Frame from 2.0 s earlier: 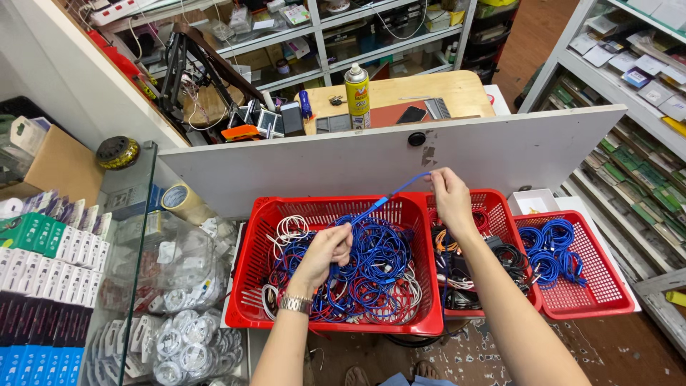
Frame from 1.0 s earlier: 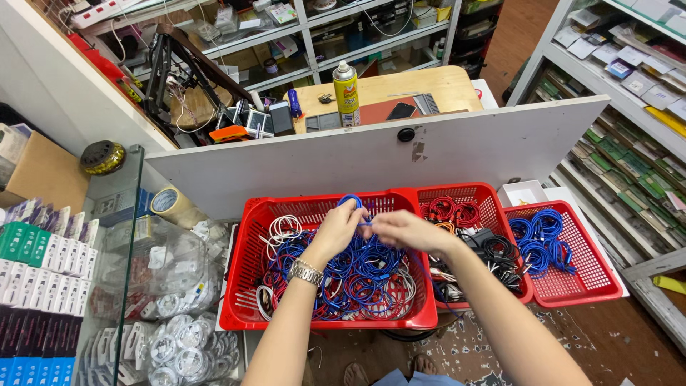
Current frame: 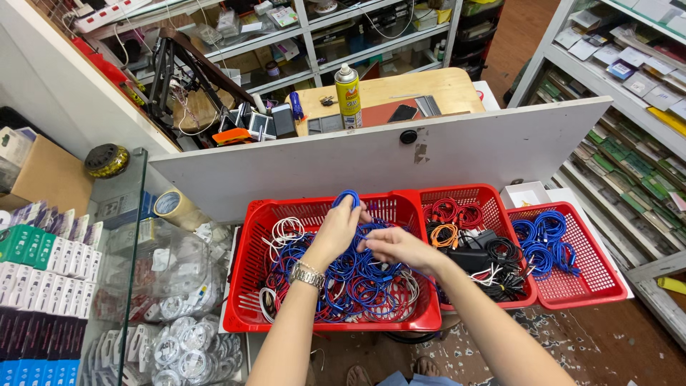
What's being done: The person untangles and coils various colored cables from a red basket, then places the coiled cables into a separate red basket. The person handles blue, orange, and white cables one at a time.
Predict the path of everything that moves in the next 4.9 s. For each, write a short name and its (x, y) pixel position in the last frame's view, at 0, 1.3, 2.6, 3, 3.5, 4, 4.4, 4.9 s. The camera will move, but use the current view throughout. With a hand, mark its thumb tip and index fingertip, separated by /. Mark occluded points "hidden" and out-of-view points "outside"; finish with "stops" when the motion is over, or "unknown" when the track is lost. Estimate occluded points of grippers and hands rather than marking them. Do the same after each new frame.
blue cable: (347, 205) (343, 211) (437, 222) (561, 244) (553, 254) (542, 257) (531, 259) (531, 259)
left hand: (361, 203)/(365, 208) (341, 200)/(348, 200) (437, 218)/(434, 209) (552, 240)/(541, 222) (546, 275)/(554, 248) (522, 222)/(529, 218) (381, 215)/(388, 211) (350, 265)/(345, 255)
right hand: (371, 242)/(364, 251) (368, 231)/(358, 228) (447, 221)/(446, 214) (575, 242)/(572, 234) (556, 267)/(558, 267) (536, 214)/(542, 205) (406, 213)/(402, 206) (340, 200)/(336, 199)

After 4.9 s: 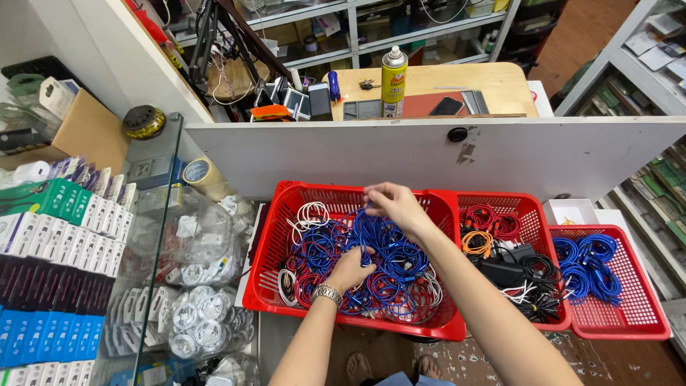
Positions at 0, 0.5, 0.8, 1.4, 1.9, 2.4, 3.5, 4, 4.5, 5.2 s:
blue cable: (366, 223) (334, 215) (318, 204) (399, 214) (378, 197) (386, 217) (359, 249) (348, 227) (365, 194) (388, 211)
left hand: (374, 260)/(369, 250) (326, 203)/(342, 201) (283, 209)/(294, 217) (395, 224)/(396, 212) (352, 200)/(354, 196) (362, 238)/(363, 234) (366, 235)/(373, 242) (330, 224)/(339, 234) (320, 255)/(323, 257) (349, 218)/(357, 199)
right hand: (374, 194)/(368, 192) (349, 234)/(342, 231) (385, 212)/(391, 230) (409, 191)/(399, 199) (431, 178)/(422, 182) (411, 208)/(402, 211) (358, 270)/(357, 266) (370, 247)/(368, 236) (416, 167)/(409, 181) (421, 255)/(410, 262)

